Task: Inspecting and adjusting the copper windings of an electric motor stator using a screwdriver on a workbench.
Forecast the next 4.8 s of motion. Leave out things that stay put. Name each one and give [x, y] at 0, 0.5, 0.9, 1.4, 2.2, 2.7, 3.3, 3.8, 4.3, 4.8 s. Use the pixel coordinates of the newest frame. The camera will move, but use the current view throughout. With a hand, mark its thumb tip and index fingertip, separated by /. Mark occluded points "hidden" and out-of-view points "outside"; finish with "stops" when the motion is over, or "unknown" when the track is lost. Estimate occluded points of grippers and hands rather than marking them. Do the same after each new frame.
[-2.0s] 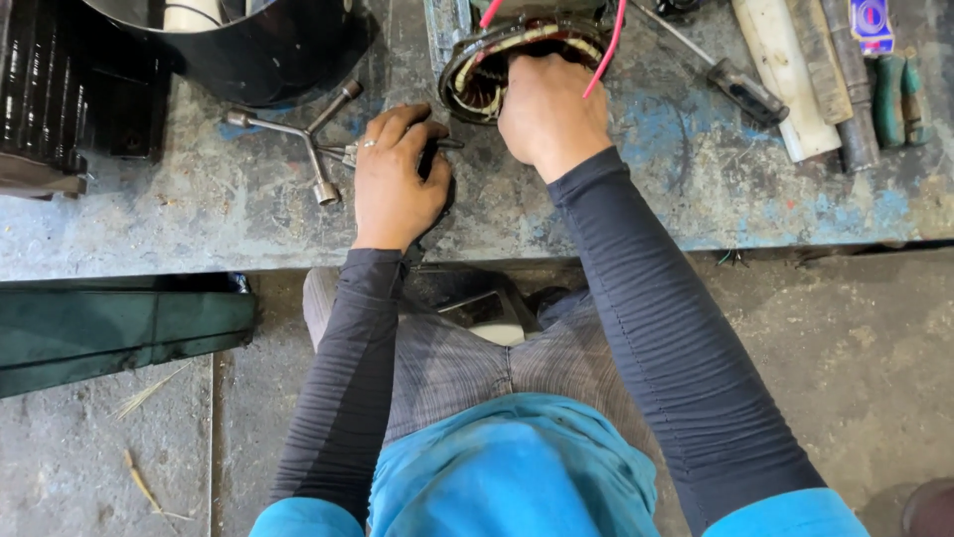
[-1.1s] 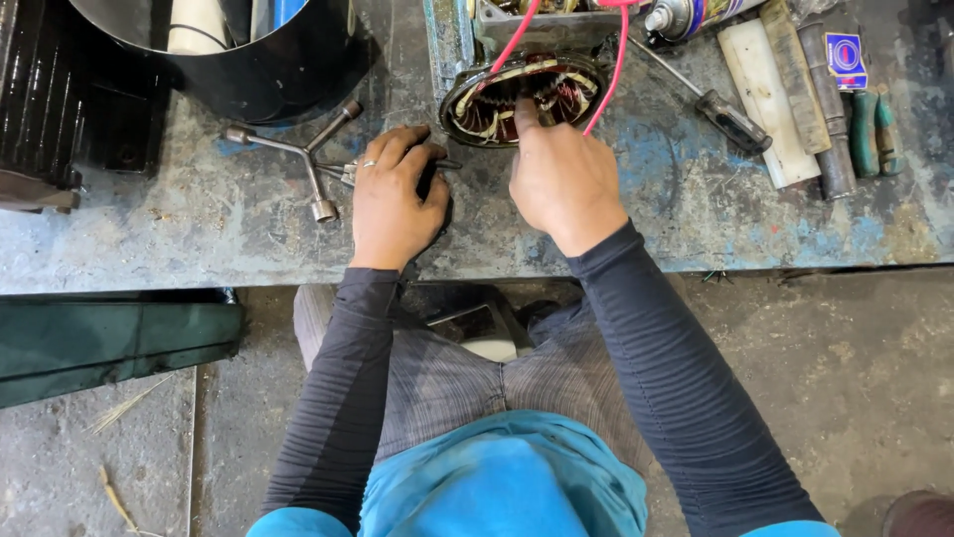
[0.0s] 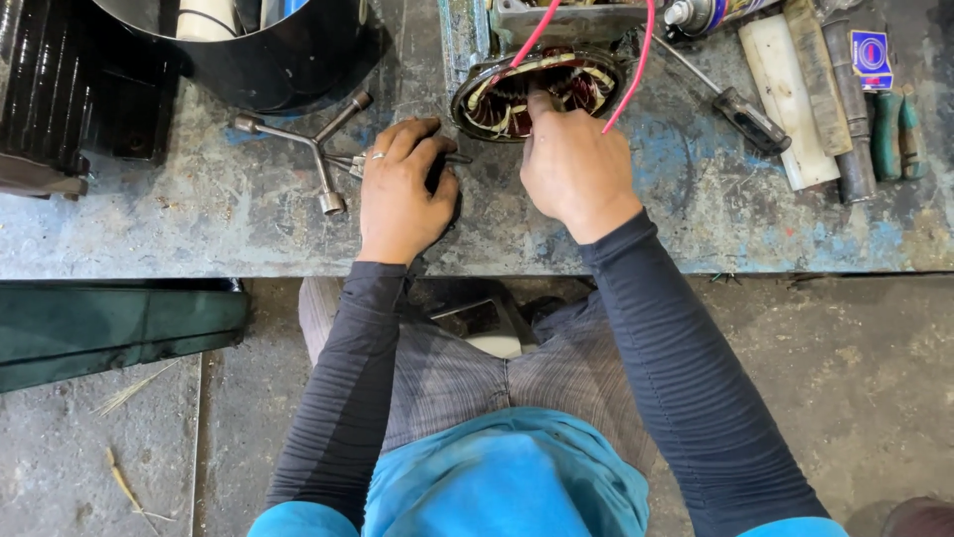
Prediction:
right hand: [542, 134]/[535, 112] [539, 132]/[529, 97] [528, 119]/[533, 124] [526, 117]/[528, 111] [535, 144]/[531, 113] [532, 132]/[526, 109] [548, 158]/[538, 115] [547, 153]/[540, 108] [546, 156]/[542, 113] [550, 182]/[542, 127]

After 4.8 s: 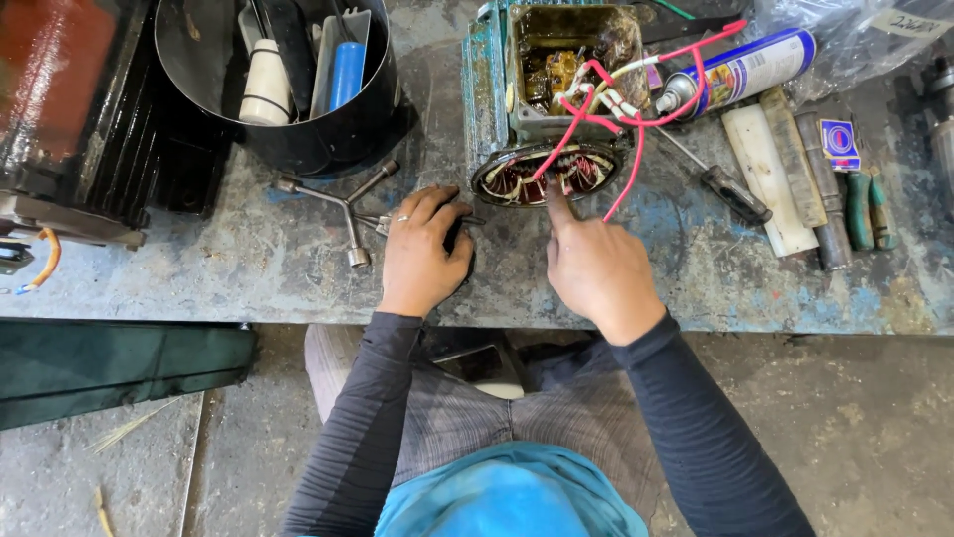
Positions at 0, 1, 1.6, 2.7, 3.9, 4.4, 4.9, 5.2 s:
small yellow-handled screwdriver: [555, 191] [556, 209] [556, 207] [554, 194] hidden [547, 200] [550, 213] [552, 221]
right hand: [556, 247]/[549, 199] [559, 259]/[555, 209] [563, 259]/[554, 212] [561, 242]/[554, 198] [548, 230]/[545, 197] [551, 241]/[541, 200] [549, 221]/[539, 185] [550, 250]/[540, 208]

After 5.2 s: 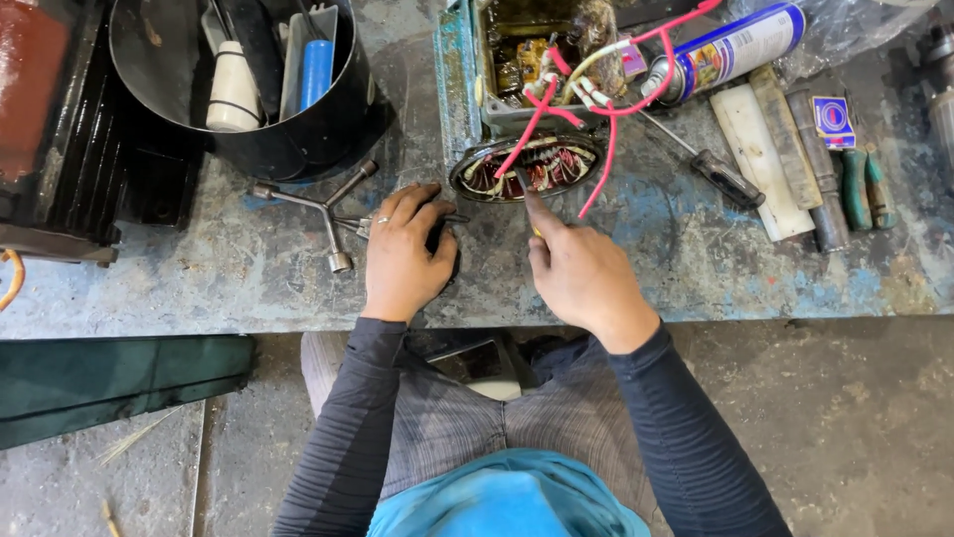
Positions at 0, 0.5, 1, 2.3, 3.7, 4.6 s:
small yellow-handled screwdriver: [534, 218] [535, 212] [530, 201] [522, 196] [533, 202] [531, 202]
right hand: [532, 248]/[522, 204] [540, 245]/[524, 203] [533, 226]/[520, 180] [525, 235]/[514, 190] [532, 226]/[517, 181] [529, 215]/[520, 179]

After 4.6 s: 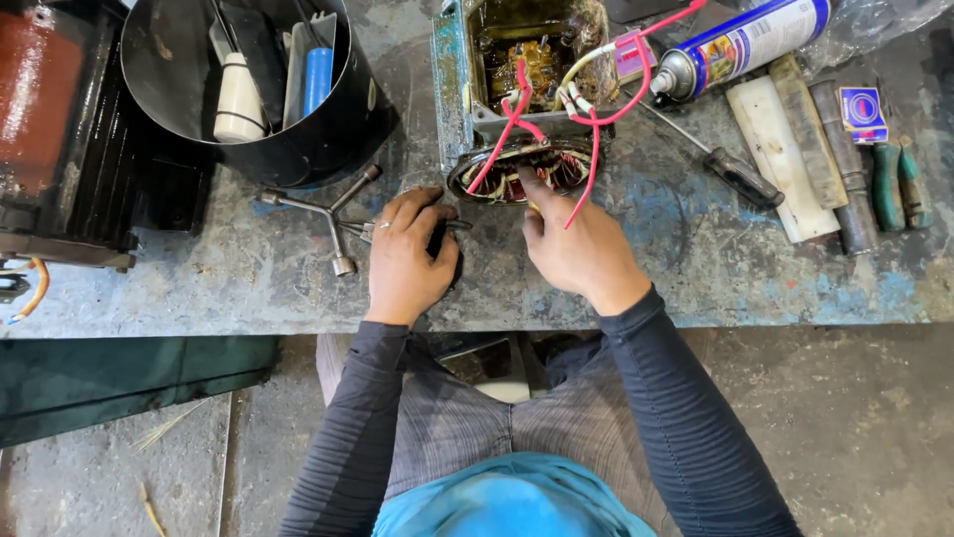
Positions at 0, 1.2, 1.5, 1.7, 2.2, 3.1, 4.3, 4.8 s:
right hand: [528, 219]/[520, 182] [527, 238]/[514, 187] [529, 248]/[514, 197] [520, 221]/[507, 178] [533, 236]/[521, 184] [530, 238]/[519, 194] [499, 169]/[511, 171] [501, 165]/[511, 175]

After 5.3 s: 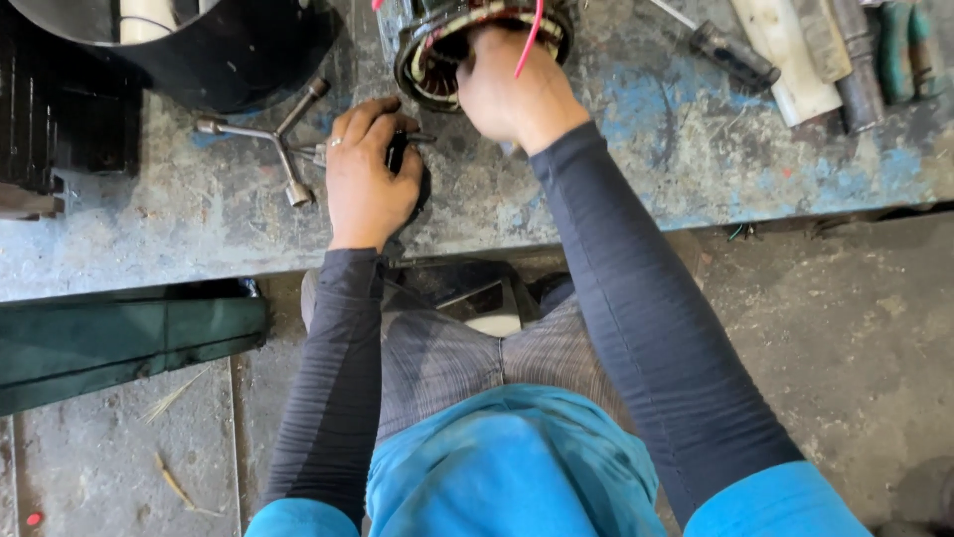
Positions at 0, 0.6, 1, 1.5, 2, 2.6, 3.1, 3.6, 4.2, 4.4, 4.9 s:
small yellow-handled screwdriver: hidden [475, 100] [503, 120] [509, 103] [508, 103] [503, 92] [502, 83] [503, 94] [505, 100] [503, 84] [504, 98]
right hand: [460, 70]/[474, 75] [471, 125]/[470, 70] [506, 171]/[504, 90] [513, 139]/[508, 84] [516, 140]/[505, 91] [507, 130]/[494, 72] [504, 114]/[493, 70] [513, 131]/[499, 74] [515, 138]/[500, 84] [513, 120]/[501, 70] [519, 143]/[502, 79]

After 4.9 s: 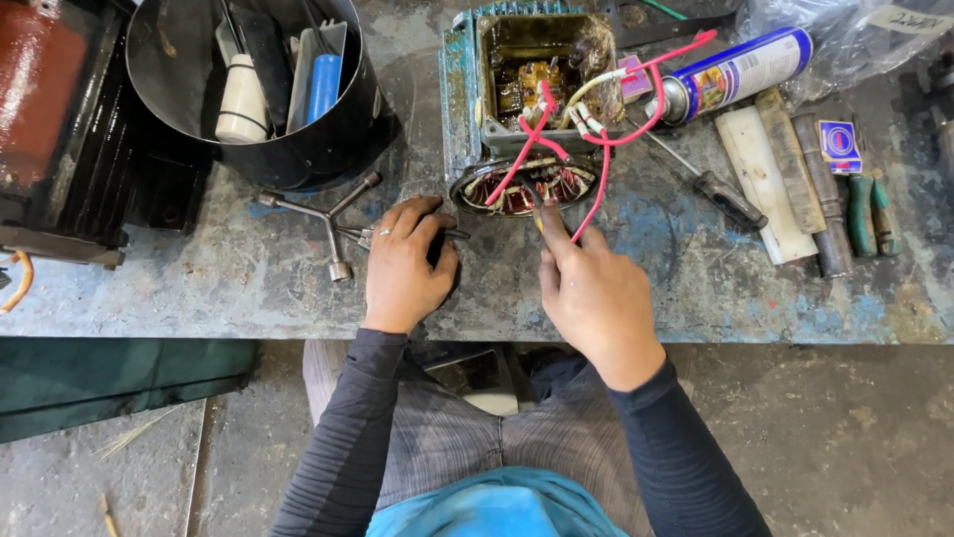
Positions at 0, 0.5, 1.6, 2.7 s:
right hand: [548, 260]/[538, 205] [546, 264]/[536, 209] [532, 241]/[531, 193] [520, 199]/[523, 171]

